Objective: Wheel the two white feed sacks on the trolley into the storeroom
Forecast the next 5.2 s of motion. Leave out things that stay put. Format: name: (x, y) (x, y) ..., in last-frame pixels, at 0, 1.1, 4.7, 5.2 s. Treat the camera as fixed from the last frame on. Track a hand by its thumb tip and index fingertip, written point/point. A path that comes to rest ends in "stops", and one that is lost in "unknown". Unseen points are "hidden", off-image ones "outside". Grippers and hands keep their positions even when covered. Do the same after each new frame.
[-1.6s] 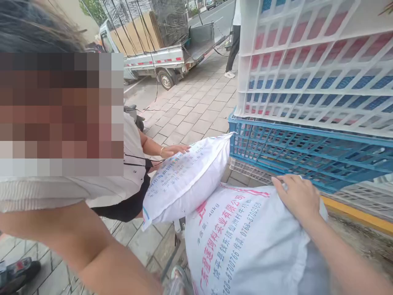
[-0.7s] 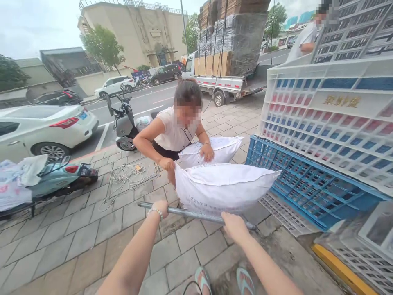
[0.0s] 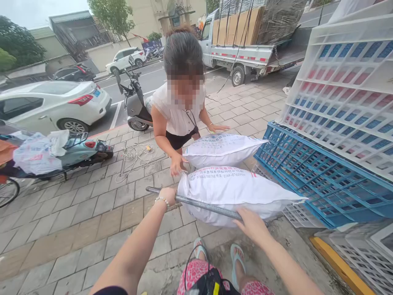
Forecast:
white feed sack: (236, 195) (224, 200) hidden hidden
white feed sack: (222, 150) (214, 152) outside hidden
right hand: (236, 218)/(236, 213) (249, 216)/(247, 212) unknown

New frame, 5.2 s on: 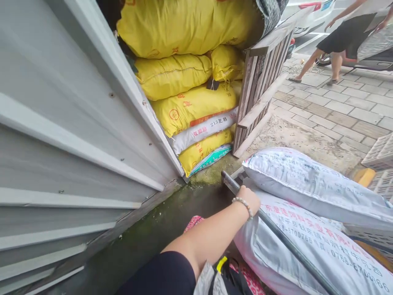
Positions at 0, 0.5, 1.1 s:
metal trolley: (286, 242) (318, 262) outside
white feed sack: (310, 250) (342, 280) outside
white feed sack: (310, 184) (330, 191) (343, 226)
left hand: (257, 210)/(253, 206) (270, 211)/(265, 204) (279, 271)/(272, 253)

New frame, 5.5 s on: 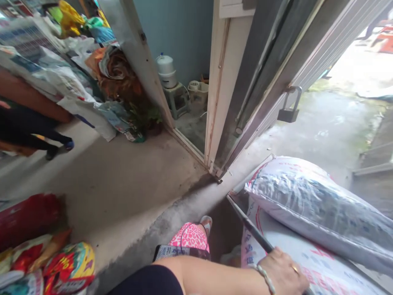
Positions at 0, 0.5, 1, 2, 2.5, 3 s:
metal trolley: (261, 238) (289, 286) (222, 272) (108, 203) (66, 174) (62, 150)
white feed sack: (310, 262) (332, 290) outside (96, 213) (63, 186) (58, 160)
white feed sack: (319, 205) (335, 206) (301, 227) (134, 204) (67, 183) (56, 158)
left hand: (297, 291)/(294, 282) (275, 267)/(271, 263) (217, 204)/(221, 199) (134, 166)/(139, 166) unknown

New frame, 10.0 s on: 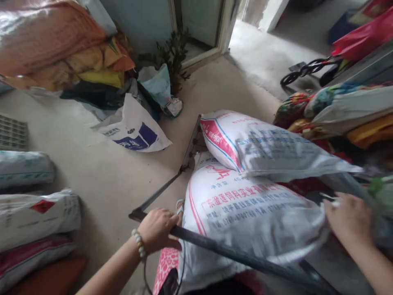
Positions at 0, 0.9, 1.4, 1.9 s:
metal trolley: (224, 251) (218, 185) (158, 188) (158, 188)
white feed sack: (249, 225) (260, 260) (256, 218) (253, 189)
white feed sack: (267, 149) (267, 149) (267, 149) (282, 153)
left hand: (181, 239)/(174, 228) (193, 246)/(189, 241) unknown
right hand: (329, 199)/(326, 193) (292, 271)/(297, 248) unknown

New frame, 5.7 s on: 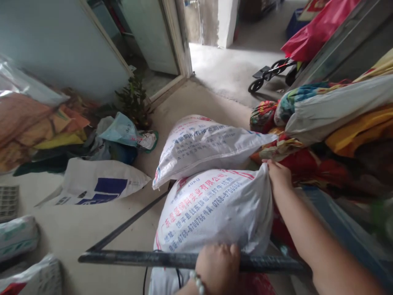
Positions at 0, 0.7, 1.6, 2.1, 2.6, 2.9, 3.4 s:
metal trolley: (184, 261) (191, 248) (188, 246) (170, 251) (141, 288) outside outside
white feed sack: (215, 217) (211, 221) (192, 261) (164, 275) outside outside outside
white feed sack: (206, 147) (206, 147) (195, 156) (184, 162) (174, 185) (165, 214) (145, 291)
left hand: (231, 266)/(233, 259) (168, 247)/(172, 248) (152, 241)/(151, 237) (118, 244)/(123, 242) (92, 271)/(94, 271) outside outside

